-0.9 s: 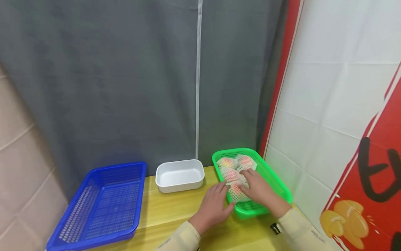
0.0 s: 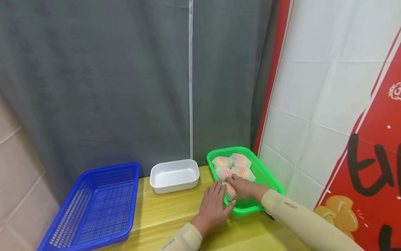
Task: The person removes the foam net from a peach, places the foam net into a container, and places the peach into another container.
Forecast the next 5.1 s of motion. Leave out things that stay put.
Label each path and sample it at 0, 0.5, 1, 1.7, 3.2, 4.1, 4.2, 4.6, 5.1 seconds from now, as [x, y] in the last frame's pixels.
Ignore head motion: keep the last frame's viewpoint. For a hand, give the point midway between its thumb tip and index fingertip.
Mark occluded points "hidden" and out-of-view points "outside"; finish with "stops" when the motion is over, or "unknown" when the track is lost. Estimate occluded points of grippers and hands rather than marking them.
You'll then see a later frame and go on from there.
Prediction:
yellow-pink peach: [231, 190] [230, 190] [230, 190] [231, 188] [216, 185] [185, 199] [183, 200] [179, 202] [178, 208]
white foam net: [230, 191] [229, 191] [229, 190] [231, 188] [214, 185] [183, 200] [182, 200] [178, 202] [176, 208]
left hand: [230, 194] [230, 194] [231, 195] [230, 194] [177, 203] [165, 201] stops
right hand: [228, 193] [227, 193] [227, 193] [231, 190] [215, 187] [185, 202] [183, 202] [179, 206] [178, 213]

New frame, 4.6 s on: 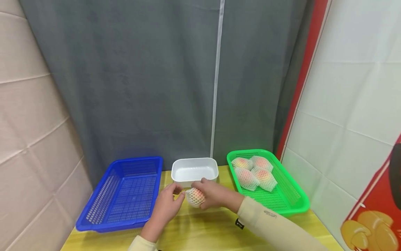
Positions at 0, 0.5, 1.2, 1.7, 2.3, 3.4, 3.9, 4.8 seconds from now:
yellow-pink peach: [197, 197] [195, 203] [195, 206] [197, 206] [198, 205] [199, 199] [201, 196] [201, 195]
white foam net: [195, 197] [194, 203] [194, 206] [196, 206] [197, 205] [197, 199] [200, 196] [200, 195]
left hand: [183, 194] [183, 195] [184, 196] [185, 197] [184, 200] [184, 199] [188, 196] [192, 199]
right hand: [197, 201] [195, 208] [194, 211] [195, 202] [199, 202] [196, 199] [198, 196] [198, 197]

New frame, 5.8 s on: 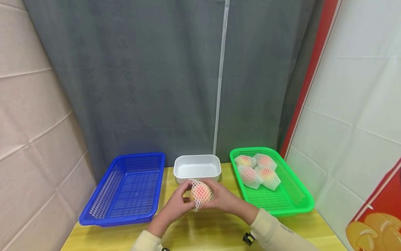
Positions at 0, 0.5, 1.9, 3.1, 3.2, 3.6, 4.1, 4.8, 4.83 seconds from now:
yellow-pink peach: [201, 193] [200, 193] [194, 192] [191, 191] stops
white foam net: [201, 193] [201, 193] [203, 190] [209, 189] [208, 188] [208, 179] [203, 165] [201, 162] [201, 162]
left hand: [197, 196] [197, 196] [193, 192] [192, 189] unknown
right hand: [197, 197] [196, 197] [202, 196] [211, 189] [211, 188] [212, 178] [207, 163] [204, 157] [204, 157]

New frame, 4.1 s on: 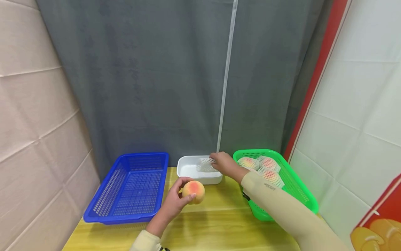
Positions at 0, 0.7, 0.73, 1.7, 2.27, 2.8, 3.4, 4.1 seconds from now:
white foam net: [207, 165] [204, 163] [204, 163] [203, 170] stops
right hand: [210, 164] [207, 157] [207, 158] [207, 170] [207, 175] [207, 173] [205, 171] [212, 191]

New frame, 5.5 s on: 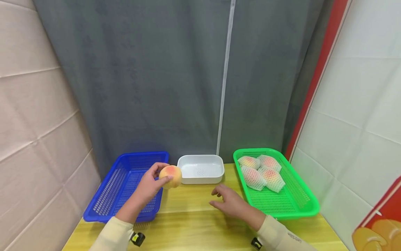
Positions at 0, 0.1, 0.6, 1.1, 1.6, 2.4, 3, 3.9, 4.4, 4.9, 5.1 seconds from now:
yellow-pink peach: [170, 176] [166, 175] [148, 163] [143, 158] [135, 153] [132, 154] [133, 161] [134, 166] [135, 169] stops
left hand: [170, 172] [166, 170] [144, 159] [138, 154] [130, 149] [126, 152] [126, 159] [126, 165] [127, 168] stops

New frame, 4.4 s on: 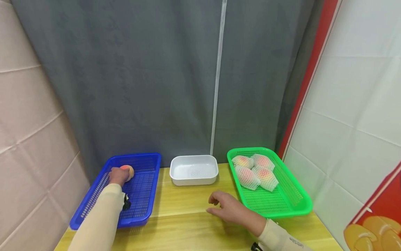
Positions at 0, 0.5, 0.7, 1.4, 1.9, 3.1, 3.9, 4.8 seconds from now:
left hand: [117, 171] [118, 173] [116, 172] [129, 160] [149, 160] [195, 205] [231, 199] [259, 204]
right hand: [208, 210] [208, 211] [208, 212] [208, 212] [207, 212] [208, 210] [238, 188] [258, 181]

